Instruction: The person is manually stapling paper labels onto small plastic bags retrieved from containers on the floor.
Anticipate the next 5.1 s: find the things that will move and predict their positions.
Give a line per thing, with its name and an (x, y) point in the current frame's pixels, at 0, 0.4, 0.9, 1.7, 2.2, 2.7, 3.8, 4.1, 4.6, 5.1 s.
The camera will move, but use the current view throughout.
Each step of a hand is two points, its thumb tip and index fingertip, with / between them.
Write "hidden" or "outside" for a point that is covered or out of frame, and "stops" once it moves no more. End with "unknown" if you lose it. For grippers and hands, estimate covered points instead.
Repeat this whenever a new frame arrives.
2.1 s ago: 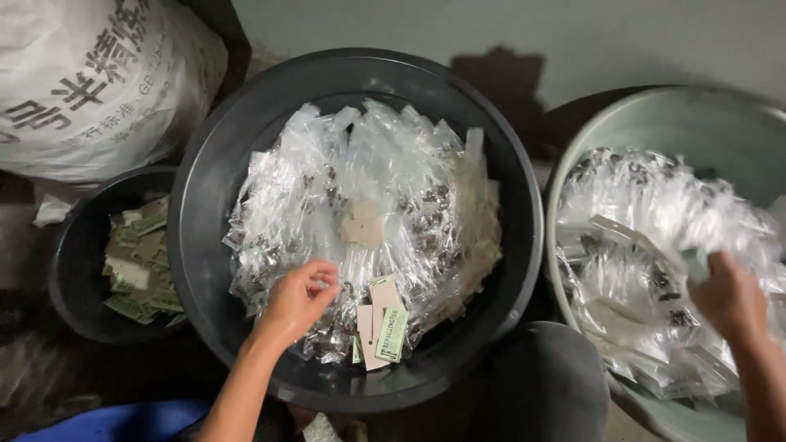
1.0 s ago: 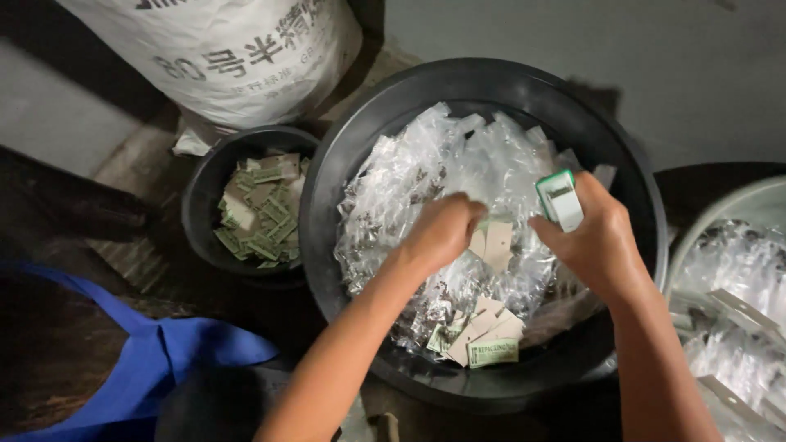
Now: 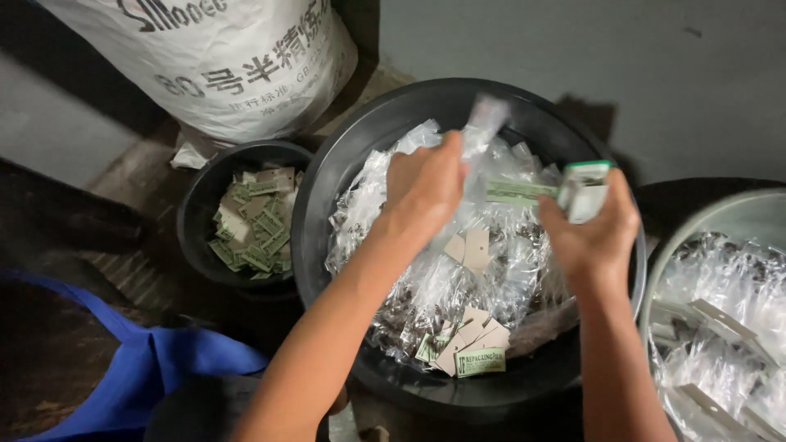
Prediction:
green and white stapler: (583, 192) (588, 197) (591, 207) (544, 215) (643, 201) (650, 193) (587, 203) (604, 215) (634, 216) (600, 190)
green printed paper label: (518, 193) (529, 194) (491, 197) (498, 259) (448, 214) (566, 176) (508, 190) (527, 211) (513, 217) (497, 228)
small clear plastic bags: (479, 133) (493, 222) (492, 237) (502, 285) (474, 235) (555, 216) (504, 190) (506, 239) (508, 249) (498, 256)
left hand: (461, 177)/(453, 171) (504, 224)/(491, 201) (513, 239)/(515, 213) (505, 262)/(500, 259) (464, 225)/(462, 223) (467, 196)/(475, 194) (513, 244)/(475, 220) (495, 220)/(509, 218) (490, 229)/(489, 220) (489, 230)/(487, 228)
right hand: (544, 200)/(571, 189) (528, 201)/(557, 188) (524, 215)/(555, 197) (530, 187)/(536, 216) (648, 164)/(646, 182) (594, 183)/(618, 175) (533, 200)/(564, 191) (538, 212)/(566, 202) (603, 184)/(609, 187) (566, 175)/(571, 177)

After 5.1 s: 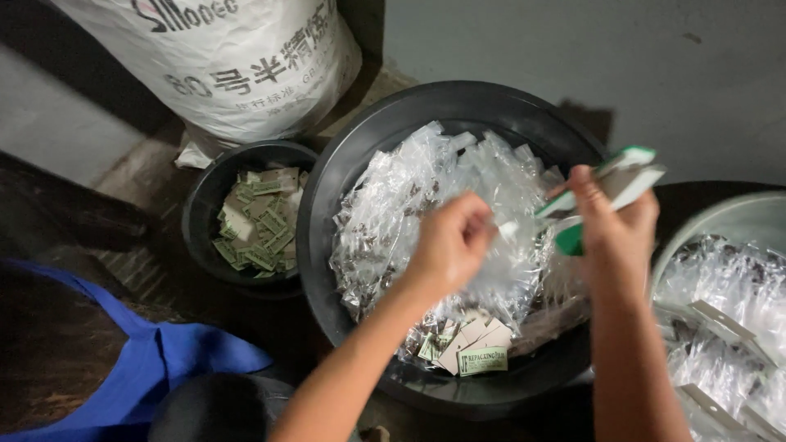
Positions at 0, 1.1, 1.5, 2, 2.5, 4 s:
green and white stapler: (604, 194) (571, 202) (606, 205) (594, 213) (580, 205) (571, 208)
green printed paper label: (504, 230) (500, 194) (532, 214) (525, 216) (506, 236) (492, 238)
small clear plastic bags: (504, 258) (485, 221) (511, 210) (499, 251) (509, 267) (504, 266)
left hand: (495, 233)/(493, 230) (468, 172)/(460, 166) (527, 228)/(513, 198) (511, 244)/(522, 216) (511, 243)/(513, 232) (497, 263)/(492, 237)
right hand: (571, 179)/(575, 181) (526, 213)/(548, 195) (543, 200)/(571, 194) (531, 218)/(564, 200) (567, 182)/(567, 197) (566, 183)/(567, 195)

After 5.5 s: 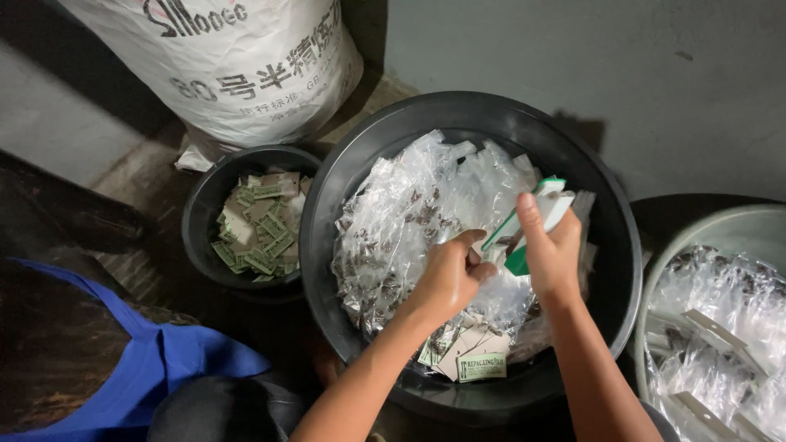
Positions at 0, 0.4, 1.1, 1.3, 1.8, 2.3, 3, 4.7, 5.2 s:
green and white stapler: (531, 223) (525, 222) (536, 227) (532, 225) (555, 228) (558, 223) (535, 225) hidden outside
green printed paper label: (491, 250) (491, 261) (494, 269) (495, 268) (484, 222) (492, 203) (488, 225) hidden hidden
small clear plastic bags: (504, 289) (507, 296) (508, 302) (508, 300) (487, 260) (484, 235) (455, 198) hidden outside
left hand: (497, 276)/(488, 246) (504, 280)/(496, 264) (503, 277)/(494, 273) (505, 284)/(497, 280) (469, 246)/(461, 237) (513, 273)/(447, 192) (445, 186)/(438, 148) (442, 338)/(450, 323) (421, 332)/(426, 317)
right hand: (520, 200)/(526, 222) (506, 202)/(515, 224) (525, 202)/(529, 230) (523, 201)/(527, 229) (518, 249)/(535, 235) (519, 233)/(537, 222) (501, 246)/(522, 231) unknown

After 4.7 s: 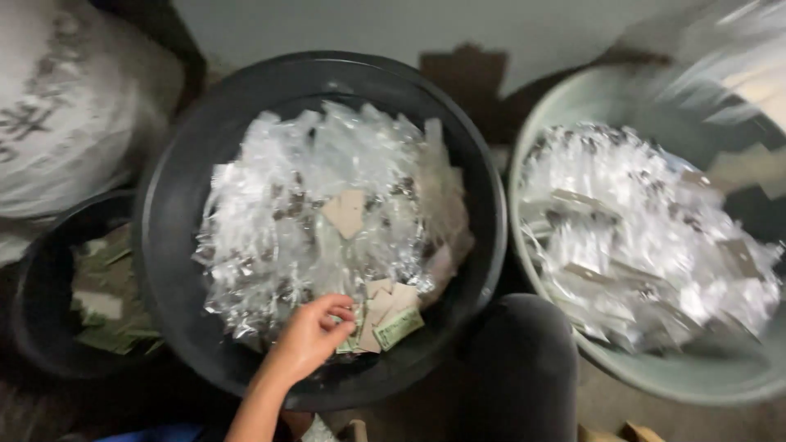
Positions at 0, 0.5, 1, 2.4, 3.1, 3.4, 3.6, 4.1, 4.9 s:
green and white stapler: hidden (696, 280) hidden (383, 202) (383, 181) (415, 187) (394, 189) (398, 199) (405, 206)
green printed paper label: hidden hidden (328, 232) (323, 222) (348, 193) (335, 219) (342, 215) (324, 234) (313, 244)
small clear plastic bags: hidden hidden hidden (244, 158) (282, 156) (262, 170) (318, 187) (305, 234) (324, 277)
left hand: (352, 327)/(355, 307) (330, 331)/(332, 312) (326, 246)/(322, 241) (252, 175)/(242, 177) (266, 201)/(250, 190) (254, 186)/(241, 195) (316, 231)/(300, 229) (293, 243)/(301, 211) (316, 303)/(310, 249)

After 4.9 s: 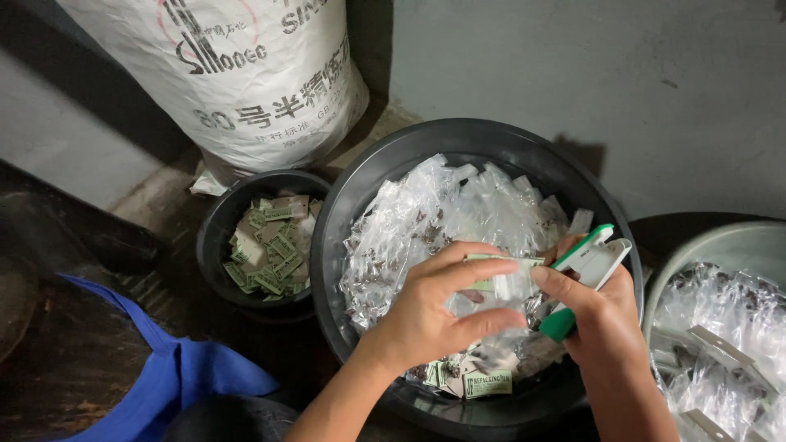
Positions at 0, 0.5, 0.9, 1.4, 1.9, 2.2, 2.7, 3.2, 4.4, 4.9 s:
green and white stapler: (587, 270) (610, 246) (562, 244) (604, 230) (662, 235) (640, 239) (615, 243) (608, 241) (578, 264) (605, 262)
green printed paper label: (504, 268) (483, 253) (513, 274) (471, 247) (585, 216) (559, 226) (540, 237) (537, 237) (512, 262) (500, 266)
small clear plastic bags: (501, 297) (500, 282) (520, 307) (485, 278) (569, 258) (553, 263) (537, 271) (535, 272) (501, 294) (498, 296)
left hand: (512, 312)/(516, 269) (488, 266)/(488, 238) (519, 283)/(510, 274) (473, 256)/(472, 253) (458, 268)/(444, 294) (440, 254)/(438, 274) (443, 275)/(446, 278) (435, 271)/(441, 264) (490, 282)/(501, 268) (495, 271)/(485, 257)
right hand: (534, 269)/(560, 263) (623, 222)/(631, 208) (559, 221)/(555, 229) (571, 215)/(575, 220) (612, 222)/(631, 217) (588, 228)/(608, 229) (568, 240)/(587, 233) (561, 244)/(585, 234) (524, 267)/(543, 258) (569, 233)/(580, 240)

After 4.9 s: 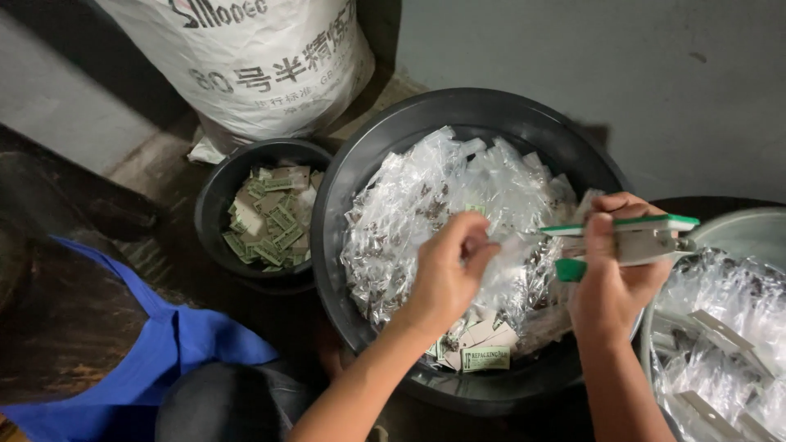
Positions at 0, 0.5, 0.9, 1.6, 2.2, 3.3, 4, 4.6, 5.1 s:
green and white stapler: (621, 241) (552, 222) (589, 217) (646, 222) (555, 224) (602, 225) (564, 218) (558, 223) (582, 215)
green printed paper label: (510, 242) (515, 265) (506, 192) (573, 191) (512, 219) (512, 230) (504, 246) (499, 251) (481, 252)
small clear plastic bags: (506, 273) (520, 298) (503, 223) (542, 223) (502, 199) (509, 261) (505, 281) (503, 281) (491, 284)
left hand: (504, 247)/(495, 232) (520, 270)/(511, 266) (491, 208)/(488, 209) (434, 230)/(432, 227) (490, 207)/(489, 195) (503, 241)/(516, 222) (512, 268)/(498, 256) (508, 271)/(497, 259) (488, 270)/(475, 253)
right hand: (585, 209)/(597, 217) (535, 199)/(539, 227) (552, 219)/(563, 204) (596, 209)/(617, 202) (512, 231)/(531, 220) (551, 213)/(572, 211) (553, 189)/(550, 218) (566, 196)/(557, 218) (564, 185)/(555, 206)

